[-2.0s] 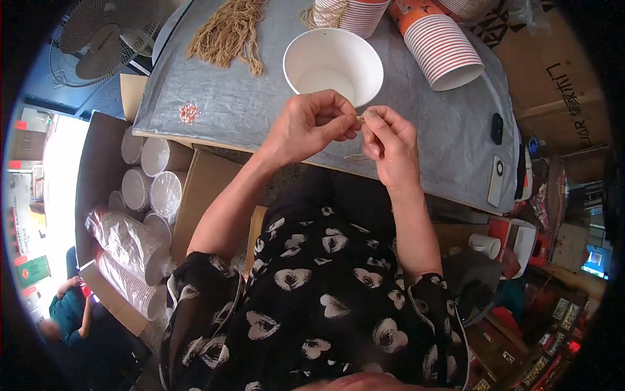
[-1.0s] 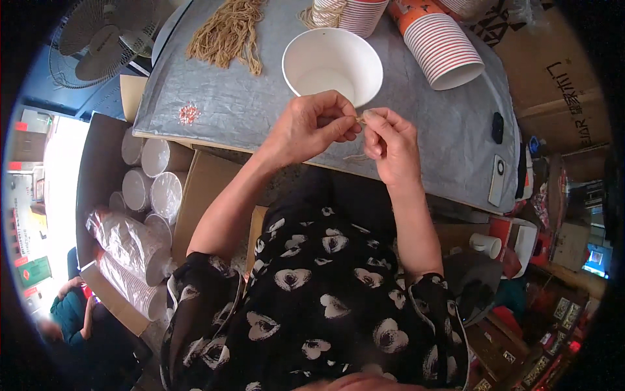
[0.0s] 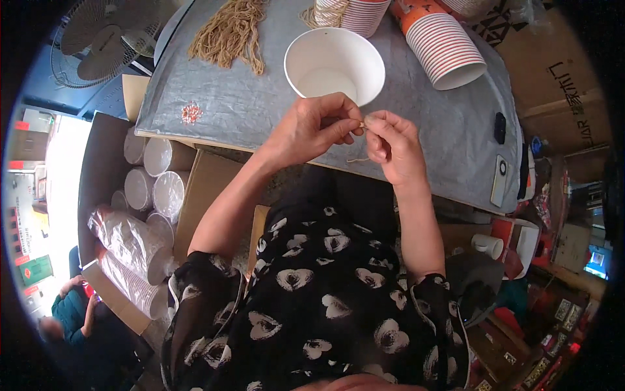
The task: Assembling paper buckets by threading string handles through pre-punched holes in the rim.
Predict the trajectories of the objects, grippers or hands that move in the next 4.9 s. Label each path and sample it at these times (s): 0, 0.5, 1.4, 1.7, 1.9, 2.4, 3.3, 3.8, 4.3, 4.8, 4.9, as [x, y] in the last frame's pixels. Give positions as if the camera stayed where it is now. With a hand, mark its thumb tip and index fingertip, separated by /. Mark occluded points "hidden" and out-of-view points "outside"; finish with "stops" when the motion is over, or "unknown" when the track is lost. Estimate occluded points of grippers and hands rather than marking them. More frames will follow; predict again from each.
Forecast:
piece of tan twine: [362, 125] [362, 123] [373, 120] [377, 115] [387, 115] [397, 131] [428, 123] [416, 133] [365, 130] [394, 133] [408, 121]
left hand: [356, 123]/[356, 122] [359, 130]/[355, 116] [355, 123]/[360, 112] [360, 122]/[365, 106] [377, 125]/[377, 111] [362, 117]/[363, 110] [404, 161]/[406, 140] [364, 165]/[363, 165] [375, 174]/[373, 173] [365, 106]/[367, 99] [296, 21]/[300, 10]
right hand: [371, 118]/[368, 126] [370, 118]/[367, 125] [387, 113]/[383, 119] [390, 109]/[387, 112] [394, 110]/[391, 113] [419, 147]/[419, 151] [466, 152]/[465, 133] [442, 157]/[443, 139] [391, 165]/[377, 156] [427, 126]/[422, 130] [449, 112]/[444, 115]

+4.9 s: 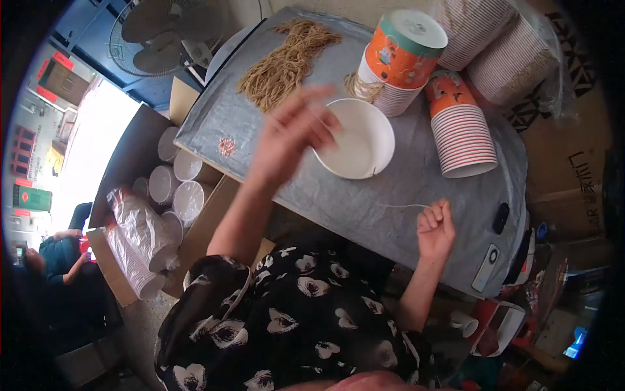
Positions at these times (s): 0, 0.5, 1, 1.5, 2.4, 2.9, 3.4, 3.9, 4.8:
orange paper bucket with white interior: [355, 140] [355, 140] [358, 146] [354, 140] [350, 155] [349, 155] [350, 155] [351, 155] [342, 138]
piece of tan twine: [405, 205] [436, 209] [447, 190] [423, 190] [343, 149] [352, 154] [352, 155] [352, 157] [341, 142]
left hand: [321, 119]/[329, 102] [307, 156]/[315, 141] [350, 197]/[357, 170] [340, 180]/[334, 172] [325, 197]/[329, 192] [326, 201]/[329, 194] [325, 201]/[329, 192] [326, 202]/[329, 193] [331, 179]/[336, 172]
right hand: [444, 204]/[438, 206] [486, 214]/[481, 211] [483, 237]/[480, 229] [436, 306]/[439, 294] [353, 184]/[360, 185] [348, 189]/[352, 190] [347, 190]/[352, 191] [348, 192]/[352, 193] [360, 181]/[361, 169]

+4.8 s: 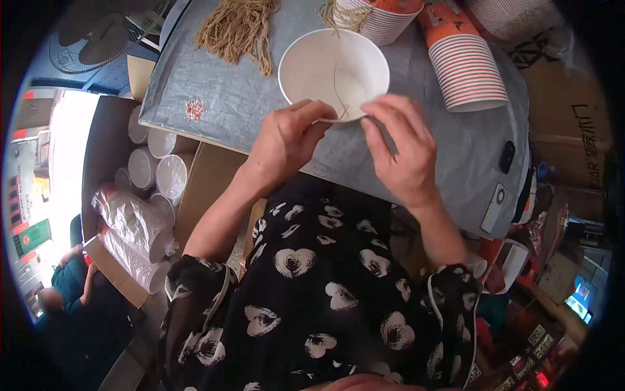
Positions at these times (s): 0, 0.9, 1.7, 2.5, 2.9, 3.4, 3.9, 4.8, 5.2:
orange paper bucket with white interior: [334, 75] [362, 68] [364, 73] stops
piece of tan twine: [335, 80] [349, 67] [345, 71] [342, 95] [349, 89] [353, 87] [349, 88] [340, 88] [358, 85]
left hand: [326, 126]/[332, 117] [367, 110]/[370, 106] [360, 120]/[361, 99] [307, 69]/[309, 53] [358, 148]/[377, 140] [355, 145]/[373, 142] [351, 143]/[364, 139] [354, 123]/[351, 127] [360, 130]/[368, 109]
right hand: [364, 127]/[364, 112] [375, 109]/[383, 105] [387, 128]/[377, 122] [380, 147]/[373, 142] [380, 153]/[367, 145] [382, 146]/[366, 151] [387, 156]/[377, 161] [377, 124]/[381, 116] [383, 125]/[385, 120]

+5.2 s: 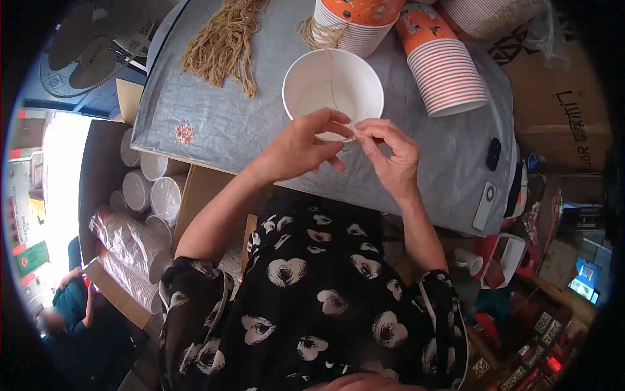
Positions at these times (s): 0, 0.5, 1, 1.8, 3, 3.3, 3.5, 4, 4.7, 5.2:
piece of tan twine: [334, 102] [338, 133] [338, 117] [344, 164] [383, 107] [378, 109] [370, 110] [358, 112] [369, 108] [366, 104]
left hand: [340, 145]/[346, 123] [336, 129]/[336, 116] [348, 143]/[346, 143] [355, 120]/[360, 134] [371, 101]/[374, 117] [362, 103]/[369, 119] [355, 104]/[364, 119] [342, 112]/[350, 116] [361, 111]/[363, 114] [356, 114]/[355, 109]
right hand: [361, 137]/[363, 132] [369, 137]/[371, 131] [355, 149]/[358, 145] [352, 170]/[360, 164] [396, 103]/[391, 110] [400, 102]/[387, 113] [388, 105]/[379, 111] [373, 106]/[369, 106] [387, 95]/[380, 98] [371, 92]/[368, 96]

